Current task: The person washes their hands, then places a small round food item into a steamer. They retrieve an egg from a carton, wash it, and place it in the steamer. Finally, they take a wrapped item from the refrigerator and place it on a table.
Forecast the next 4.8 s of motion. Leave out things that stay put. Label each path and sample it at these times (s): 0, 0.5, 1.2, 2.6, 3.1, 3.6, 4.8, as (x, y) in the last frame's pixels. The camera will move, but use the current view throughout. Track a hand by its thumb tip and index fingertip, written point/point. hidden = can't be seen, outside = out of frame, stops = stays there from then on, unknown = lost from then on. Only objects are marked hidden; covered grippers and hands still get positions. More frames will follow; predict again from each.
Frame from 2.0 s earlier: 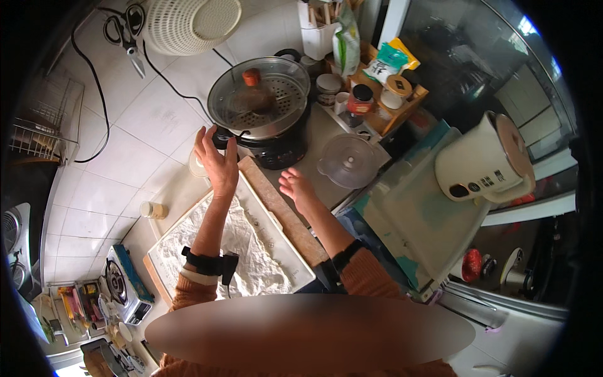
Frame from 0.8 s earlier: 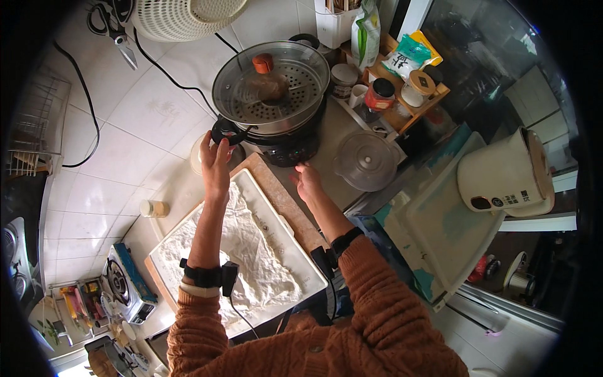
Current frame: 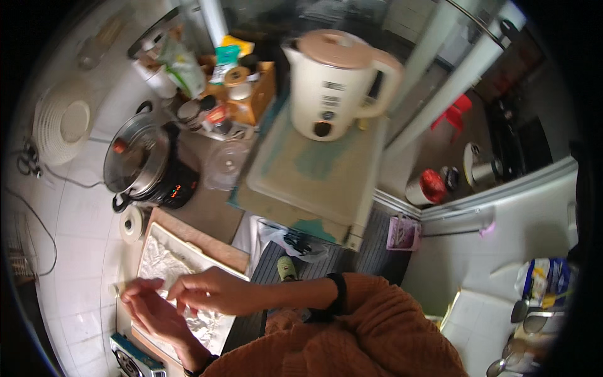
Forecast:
left hand: (133, 297)/(141, 287) (449, 249)/(450, 253) (430, 136)/(429, 128) (421, 55)/(419, 59) (397, 2)/(396, 5) outside (370, 10)/(367, 13)
right hand: (185, 299)/(177, 301) (477, 233)/(473, 228) (472, 136)/(467, 131) (438, 39)/(434, 41) (416, 5)/(413, 6) outside outside

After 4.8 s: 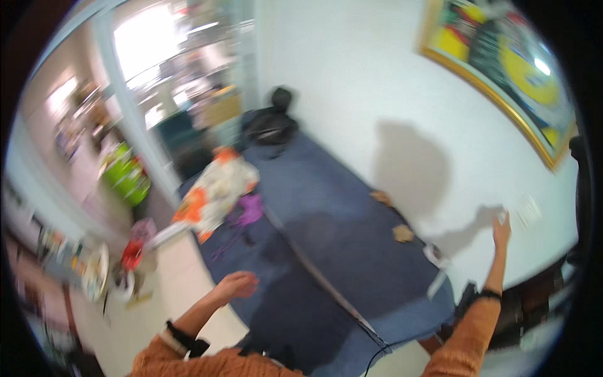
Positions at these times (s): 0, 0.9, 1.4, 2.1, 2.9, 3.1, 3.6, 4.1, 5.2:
left hand: (249, 277)/(254, 277) outside outside unknown
right hand: (494, 216)/(505, 211) (117, 349)/(119, 347) (76, 355)/(79, 357) (53, 340)/(56, 343) unknown

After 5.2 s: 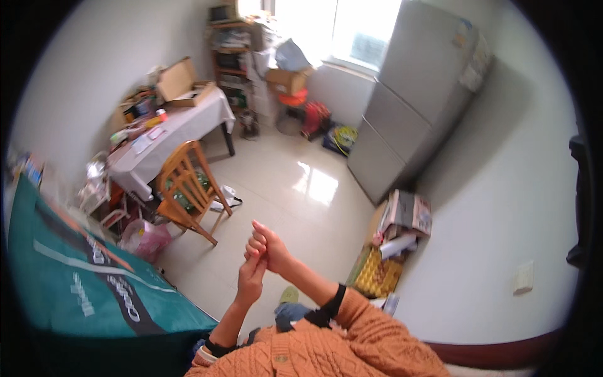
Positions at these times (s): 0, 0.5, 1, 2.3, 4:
brown egg: hidden hidden hidden (394, 276) (251, 138)
left hand: (263, 260)/(265, 248) (320, 204)/(329, 195) (366, 230)/(374, 230) (347, 256)/(345, 259) (246, 137)/(253, 139)
right hand: (257, 220)/(266, 242) (338, 177)/(332, 191) (376, 240)/(370, 241) (393, 279)/(396, 277) (255, 141)/(250, 131)

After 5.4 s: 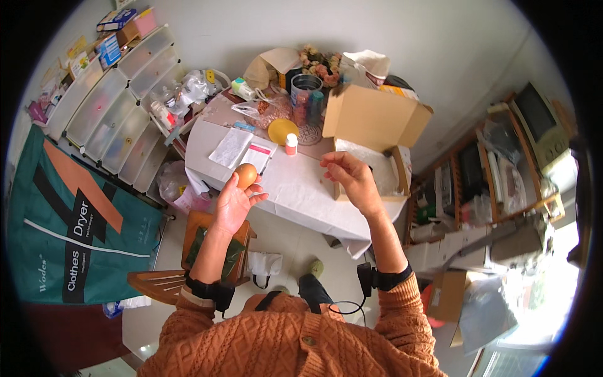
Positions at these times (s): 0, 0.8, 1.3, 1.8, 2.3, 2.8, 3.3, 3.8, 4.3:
brown egg: (245, 175) (263, 102) (256, 109) (255, 109) (268, 109) (245, 228) (276, 293) (281, 296) (270, 285)
blue and white sachet: hidden hidden hidden hidden (276, 86) (246, 228) (277, 295) (281, 295) (277, 282)
left hand: (231, 175)/(253, 172) (254, 100)/(266, 104) (249, 105)/(260, 112) (248, 105)/(259, 112) (256, 108)/(273, 107) (238, 231)/(246, 226) (273, 293)/(278, 293) (278, 296)/(284, 296) (265, 289)/(271, 282)
right hand: (331, 166)/(324, 160) (302, 74)/(301, 76) (309, 100)/(312, 102) (310, 92)/(312, 94) (293, 84)/(291, 85) (268, 212)/(266, 220) (286, 264)/(285, 267) (282, 268)/(280, 265) (287, 276)/(283, 273)

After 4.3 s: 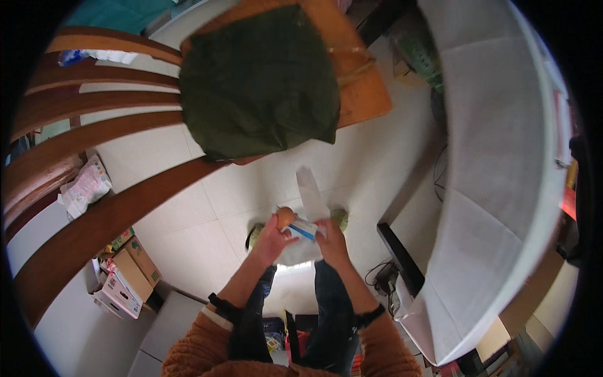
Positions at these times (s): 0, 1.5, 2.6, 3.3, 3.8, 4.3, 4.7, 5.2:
brown egg: (285, 217) (262, 112) hidden hidden hidden hidden hidden hidden
blue and white sachet: (298, 225) (254, 119) hidden hidden hidden hidden hidden hidden
white bag with black handles: (307, 212) (284, 120) hidden hidden hidden hidden hidden hidden
dark green plastic bag: (259, 85) (243, 82) hidden hidden hidden hidden hidden hidden
left hand: (271, 215)/(289, 212) (251, 112)/(269, 117) unknown
right hand: (317, 233)/(318, 221) (297, 114)/(321, 112) unknown

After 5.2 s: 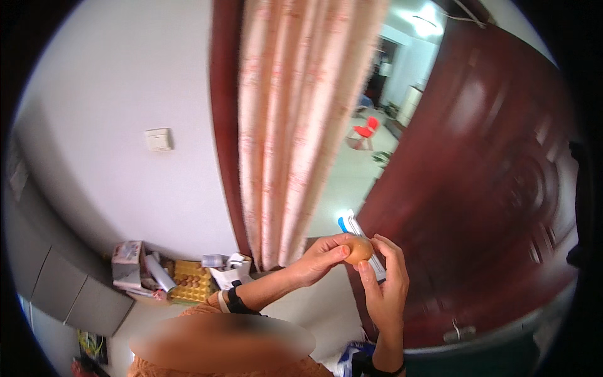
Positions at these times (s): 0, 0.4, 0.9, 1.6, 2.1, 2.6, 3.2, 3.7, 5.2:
brown egg: (357, 250) (307, 188) (359, 151) (335, 105) (356, 94) (365, 94) (361, 82) (338, 76) (271, 61)
blue and white sachet: (363, 246) (312, 184) (363, 149) (336, 110) (367, 96) (376, 99) (363, 86) (341, 80) (265, 55)
left hand: (344, 247)/(366, 244) (300, 184)/(313, 187) (355, 145)/(359, 151) (332, 101)/(335, 108) (354, 91)/(358, 97) (364, 91)/(366, 96) (360, 80)/(361, 83) (337, 75)/(338, 77) (271, 60)/(269, 62)
right hand: (363, 262)/(377, 243) (316, 198)/(320, 178) (365, 154)/(364, 147) (339, 110)/(337, 112) (365, 96)/(364, 96) (379, 98)/(374, 98) (364, 86)/(363, 87) (341, 80)/(340, 80) (268, 56)/(266, 56)

